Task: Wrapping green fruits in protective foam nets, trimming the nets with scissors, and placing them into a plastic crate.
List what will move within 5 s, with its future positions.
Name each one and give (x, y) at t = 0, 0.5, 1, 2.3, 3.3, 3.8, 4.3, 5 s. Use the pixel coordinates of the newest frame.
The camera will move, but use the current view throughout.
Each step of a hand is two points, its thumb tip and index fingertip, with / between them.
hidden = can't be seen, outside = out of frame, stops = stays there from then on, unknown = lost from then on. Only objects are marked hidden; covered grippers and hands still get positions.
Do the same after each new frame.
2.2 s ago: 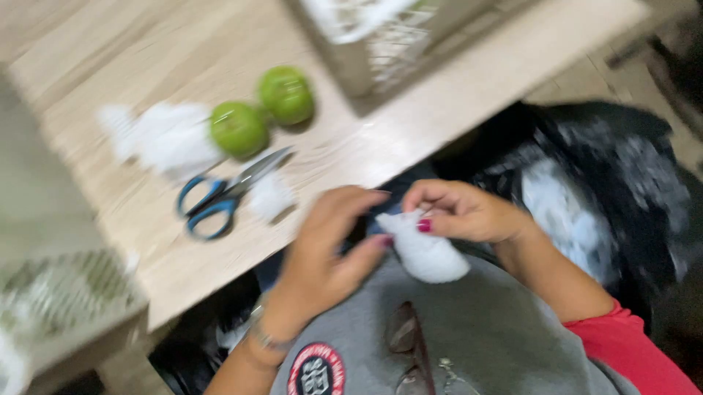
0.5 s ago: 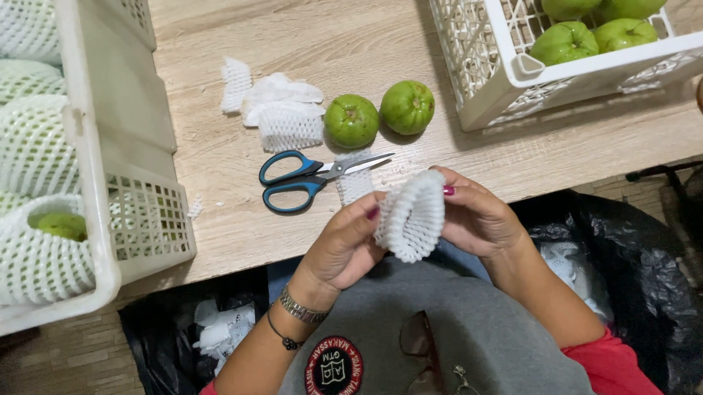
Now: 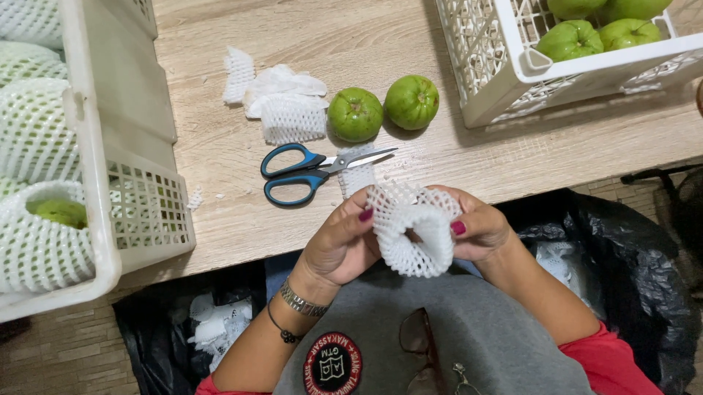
white foam net sleeve: (414, 228) (422, 240) (422, 225) (416, 215) (368, 168) (328, 92) (292, 211) (363, 285)
green guava: (570, 41) (570, 41) (570, 41) (570, 41) (570, 41) (557, 39) (513, 80) (415, 172)
left hand: (374, 217)/(393, 193) (381, 243)/(404, 209) (388, 224)/(404, 192) (388, 224)/(408, 195) (366, 164)/(389, 154) (328, 109)/(331, 89) (299, 183)/(323, 147) (370, 250)/(392, 210)
right hand: (453, 234)/(418, 204) (476, 239)/(399, 208) (440, 208)/(405, 192) (457, 232)/(409, 168) (480, 180)/(455, 143) (545, 60)/(566, 26) unknown

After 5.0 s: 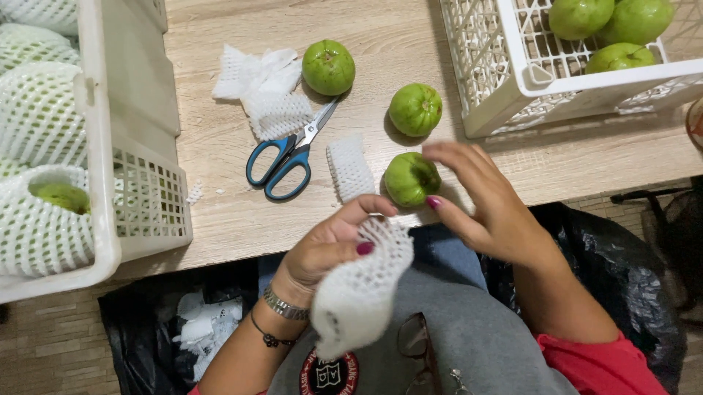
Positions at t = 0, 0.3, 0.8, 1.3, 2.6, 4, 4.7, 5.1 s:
white foam net sleeve: (360, 285) (425, 284) (423, 177) (411, 176) (397, 180) (461, 142) (424, 153) (425, 152)
green guava: (411, 179) (411, 179) (411, 179) (411, 179) (409, 183) (476, 147) (439, 154) (441, 155)
blue-handled scissors: (297, 147) (297, 147) (297, 147) (297, 147) (297, 147) (350, 254) stops
left hand: (369, 250)/(392, 213) (410, 242)/(425, 217) (394, 169)/(398, 136) (368, 182)/(384, 147) (384, 195)/(409, 192) (355, 307)/(349, 247) (373, 282)/(373, 276) (365, 295)/(370, 268)
right hand: (428, 207)/(418, 160) (448, 243)/(435, 239) (450, 166)/(455, 143) (445, 178)/(433, 151) (393, 219)/(420, 152) (499, 173)/(484, 116) (444, 186)/(454, 122) (434, 188)/(463, 122)

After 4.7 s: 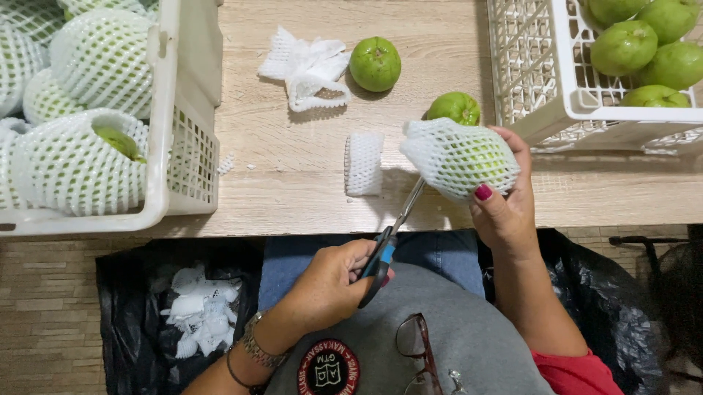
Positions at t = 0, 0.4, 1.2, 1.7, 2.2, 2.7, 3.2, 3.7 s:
white foam net sleeve: (461, 158) (464, 157) (448, 179) (443, 179) (485, 162) (479, 192) (476, 187) (456, 187)
green guava: (476, 161) (479, 162) (463, 185) (456, 186) (501, 164) (484, 192) (475, 187) (454, 188)
blue-handled scissors: (389, 238) (396, 240) (390, 239) (394, 242) (396, 245) (408, 244) (404, 218) (375, 152)
small white foam net offcut: hidden hidden hidden hidden hidden (423, 186) (362, 201) (362, 201)
left hand: (390, 278)/(390, 272) (381, 288)/(389, 263) (377, 289)/(392, 264) (383, 287)/(395, 264) (379, 287)/(393, 261) (399, 274)/(405, 250) (392, 263)/(398, 237) (353, 198)/(348, 170)
right hand: (478, 192)/(495, 133) (468, 194)/(507, 134) (445, 217)/(488, 180) (441, 219)/(480, 183) (502, 197)/(523, 137) (494, 223)/(501, 159) (502, 205)/(487, 151) (472, 203)/(464, 155)

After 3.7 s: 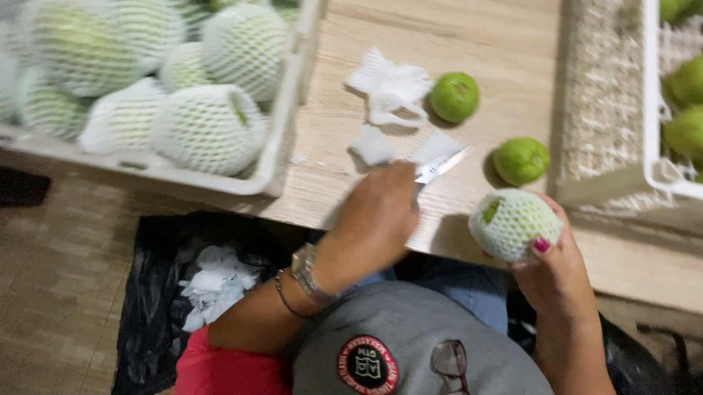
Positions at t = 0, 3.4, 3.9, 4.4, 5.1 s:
blue-handled scissors: (428, 177) (398, 165) stops
white foam net sleeve: hidden outside outside outside (514, 299)
right hand: (532, 243)/(528, 196) outside outside outside (511, 275)/(485, 269)

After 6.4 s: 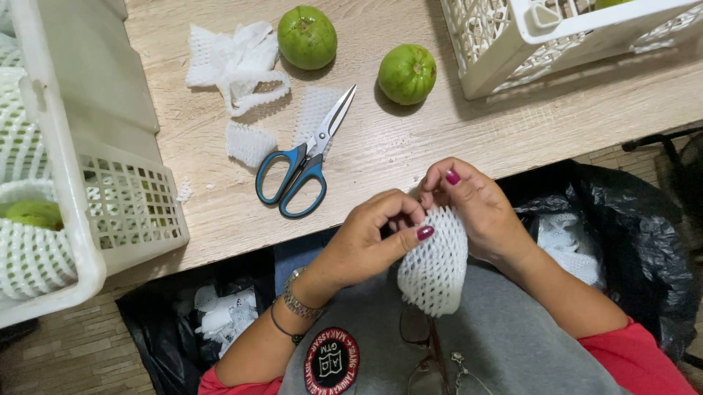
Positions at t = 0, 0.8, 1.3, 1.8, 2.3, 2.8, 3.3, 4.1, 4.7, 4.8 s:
green guava: (406, 74) (406, 74) (406, 74) (406, 74) (406, 74) (398, 72) (395, 70) (397, 97) (428, 102) (434, 106)
white foam net sleeve: (434, 261) (418, 228) (422, 159) (413, 51) (406, 60) (399, 71) (397, 67) (383, 81) (416, 96) (419, 104)
left hand: (426, 232)/(423, 221) (416, 229)/(422, 186) (386, 135)/(396, 129) (374, 47)/(380, 41) (360, 69)/(369, 58) (357, 91)/(368, 61) (397, 103)/(391, 44) (392, 79)/(415, 84) (387, 161)/(394, 146) (339, 192)/(332, 157)
right hand: (446, 170)/(423, 180) (455, 173)/(446, 175) (463, 136)/(455, 111) (445, 79)/(435, 46) (414, 114)/(431, 73) (400, 113)/(429, 70) (400, 116)/(420, 75) (391, 131)/(419, 65) (420, 139)/(449, 58) (438, 132)/(448, 66)

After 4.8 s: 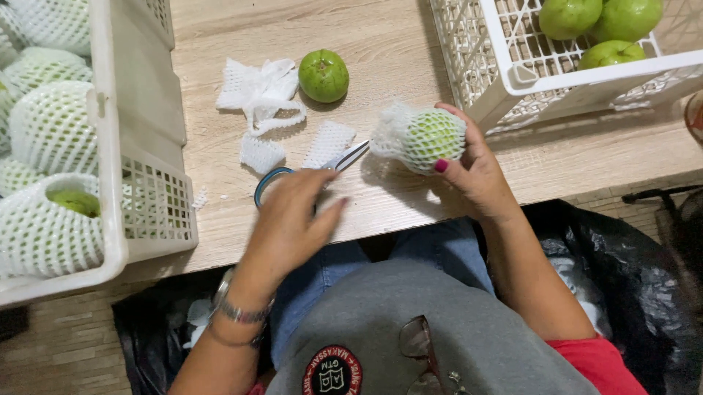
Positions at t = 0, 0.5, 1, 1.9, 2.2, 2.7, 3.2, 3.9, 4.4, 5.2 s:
green guava: (433, 139) (435, 145) (446, 143) (455, 150) (452, 153) (440, 165) (436, 182) (420, 188) (430, 185) (471, 171)
blue-handled scissors: (311, 176) (295, 188) (313, 230) (341, 240) (343, 246) (345, 243) (338, 255) (342, 252) (344, 252) (350, 262)
white foam net sleeve: (420, 137) (430, 139) (441, 137) (450, 146) (445, 149) (433, 160) (429, 174) (414, 186) (424, 178) (459, 165)
left hand: (341, 207)/(339, 176) (299, 221)/(285, 207) (330, 272)/(311, 220) (355, 269)/(348, 273) (359, 276)/(357, 254) (370, 270)/(357, 274) (360, 285)/(360, 270) (360, 282)/(358, 279) (364, 282)/(357, 273) (361, 297)/(361, 284)
right hand: (435, 161)/(447, 106) (474, 137)/(430, 128) (486, 142)/(433, 123) (483, 172)/(454, 124) (470, 182)/(460, 119) (444, 203)/(460, 132) (432, 212)/(455, 164) (420, 217)/(436, 186) (432, 216)/(454, 156) (486, 208)/(489, 133)

